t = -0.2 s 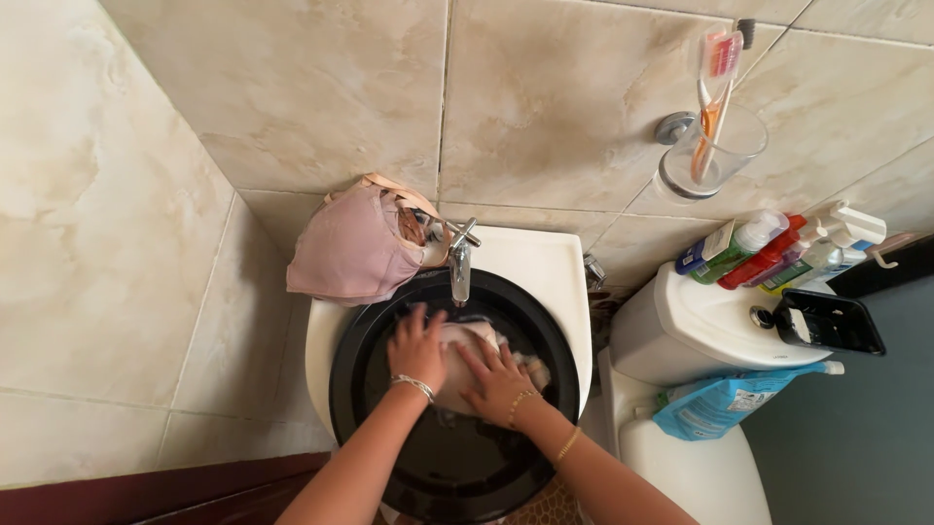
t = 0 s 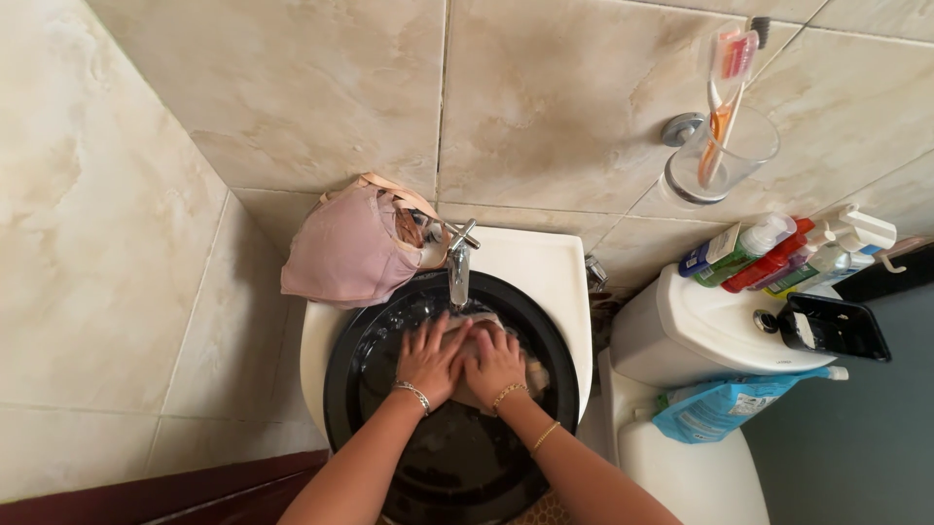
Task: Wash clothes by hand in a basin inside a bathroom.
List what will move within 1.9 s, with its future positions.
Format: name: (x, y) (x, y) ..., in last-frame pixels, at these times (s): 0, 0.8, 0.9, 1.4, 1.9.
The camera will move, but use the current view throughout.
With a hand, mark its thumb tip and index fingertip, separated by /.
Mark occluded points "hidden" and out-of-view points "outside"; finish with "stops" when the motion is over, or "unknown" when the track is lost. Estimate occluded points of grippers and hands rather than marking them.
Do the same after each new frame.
left hand: (464, 356)/(468, 318) (444, 359)/(428, 317) (449, 363)/(417, 335) (436, 343)/(431, 336) (465, 336)/(457, 313)
right hand: (470, 359)/(476, 333) (483, 359)/(497, 329) (474, 349)/(511, 325) (492, 339)/(504, 340) (459, 326)/(470, 312)

